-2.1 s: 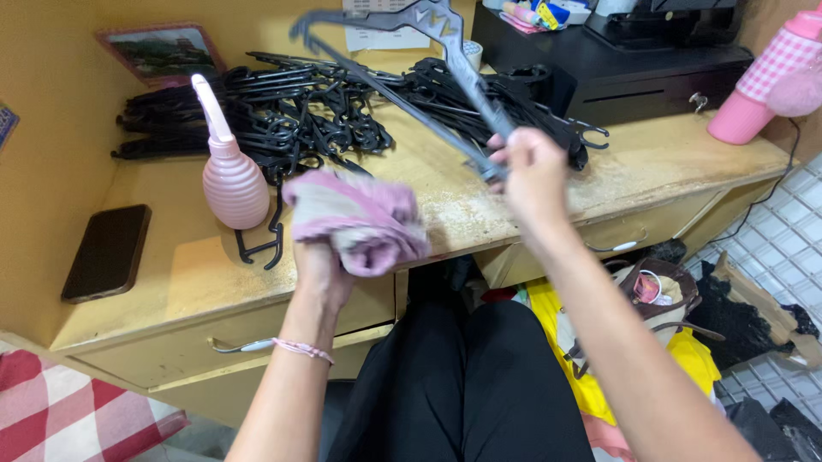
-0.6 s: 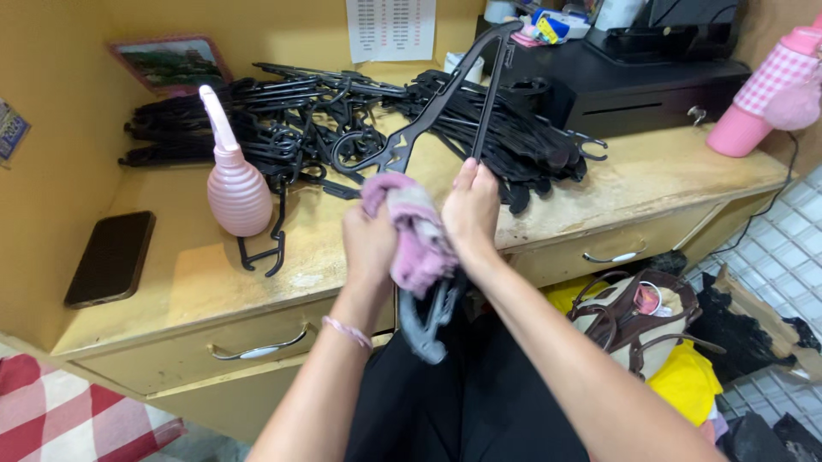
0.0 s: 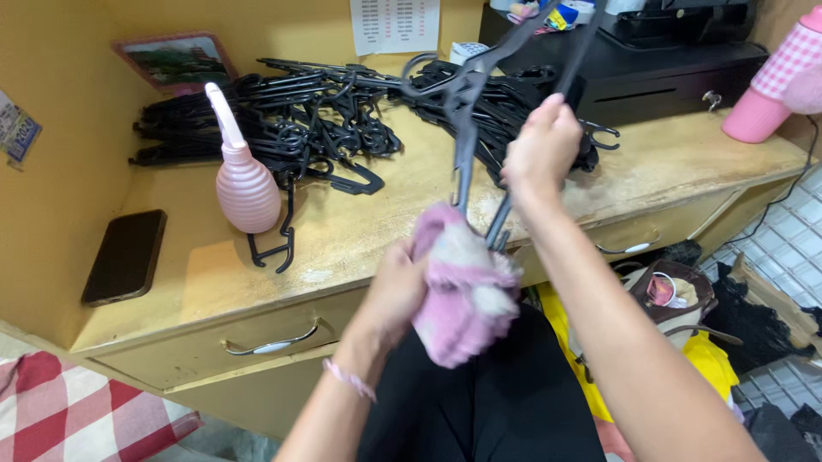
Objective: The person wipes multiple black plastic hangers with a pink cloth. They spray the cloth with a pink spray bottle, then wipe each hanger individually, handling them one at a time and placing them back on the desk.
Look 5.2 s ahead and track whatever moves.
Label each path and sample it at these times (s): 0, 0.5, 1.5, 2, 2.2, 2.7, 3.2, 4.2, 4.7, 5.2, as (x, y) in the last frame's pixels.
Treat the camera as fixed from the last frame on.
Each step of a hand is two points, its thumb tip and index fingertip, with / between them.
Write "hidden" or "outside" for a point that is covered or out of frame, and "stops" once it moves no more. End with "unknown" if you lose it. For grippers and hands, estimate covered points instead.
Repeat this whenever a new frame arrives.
pink and grey cloth: (460, 285) (437, 243) (365, 199) (391, 202) (395, 223) (337, 206) (409, 216) (412, 255) (409, 245) (397, 221)
black plastic hanger: (495, 100) (450, 164) (432, 160) (457, 166) (458, 146) (468, 181) (462, 178) (467, 204) (463, 193) (452, 197)
left hand: (449, 240)/(461, 241) (419, 204)/(430, 203) (328, 171)/(340, 169) (378, 181)/(385, 176) (387, 201)/(400, 215) (321, 186)/(344, 185) (404, 183)/(407, 204) (409, 219)/(425, 218) (390, 209)/(412, 214) (398, 197)/(413, 193)
right hand: (560, 95)/(532, 127) (504, 154)/(485, 190) (448, 208)/(471, 149) (440, 196)/(433, 211) (443, 179)/(455, 215) (477, 203)/(498, 238) (444, 214)/(439, 208) (449, 226)/(446, 232) (443, 218)/(441, 217) (443, 222)/(447, 221)

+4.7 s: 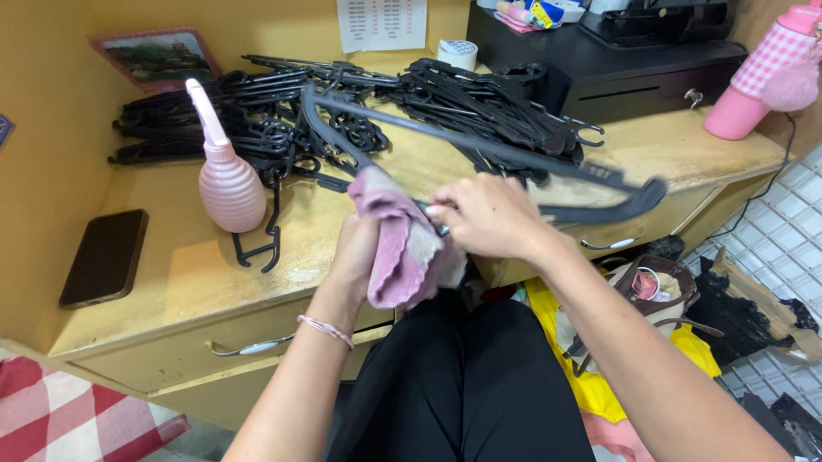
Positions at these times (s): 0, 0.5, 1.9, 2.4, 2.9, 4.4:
pink and grey cloth: (402, 240) (390, 216) (368, 175) (386, 216) (258, 149) (396, 194)
black plastic hanger: (456, 186) (446, 190) (453, 216) (454, 208) (440, 213) (453, 216)
left hand: (383, 204)/(405, 208) (390, 191)/(406, 187) (356, 151)/(369, 159) (366, 189)/(379, 190) (271, 127)/(295, 117) (375, 180)/(389, 187)
right hand: (437, 211)/(434, 210) (436, 215)/(440, 215) (409, 222)/(422, 229) (430, 217)/(437, 222) (411, 232)/(431, 235) (431, 242)/(435, 240)

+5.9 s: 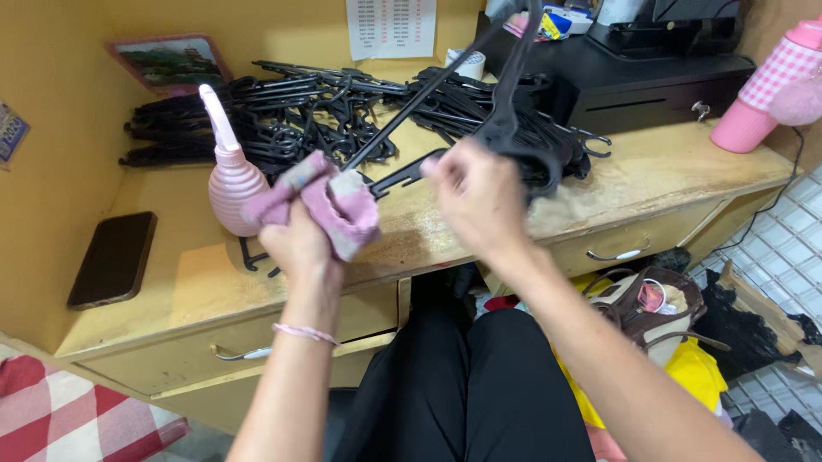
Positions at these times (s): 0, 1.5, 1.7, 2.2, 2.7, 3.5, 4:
pink and grey cloth: (324, 203) (451, 292) (452, 289) (373, 250) (425, 260) (372, 163) (365, 157)
black plastic hanger: (469, 122) (465, 117) (469, 115) (488, 91) (444, 114) (441, 157) (431, 145)
left hand: (307, 185)/(311, 180) (440, 255)/(448, 266) (437, 249)/(445, 264) (374, 226)/(397, 223) (417, 221)/(435, 223) (354, 136)/(359, 144) (340, 129)/(350, 139)
right hand: (430, 168)/(445, 182) (478, 160)/(460, 204) (479, 160)/(459, 203) (507, 121)/(487, 170) (466, 154)/(458, 194) (471, 206)/(470, 254) (465, 188)/(467, 235)

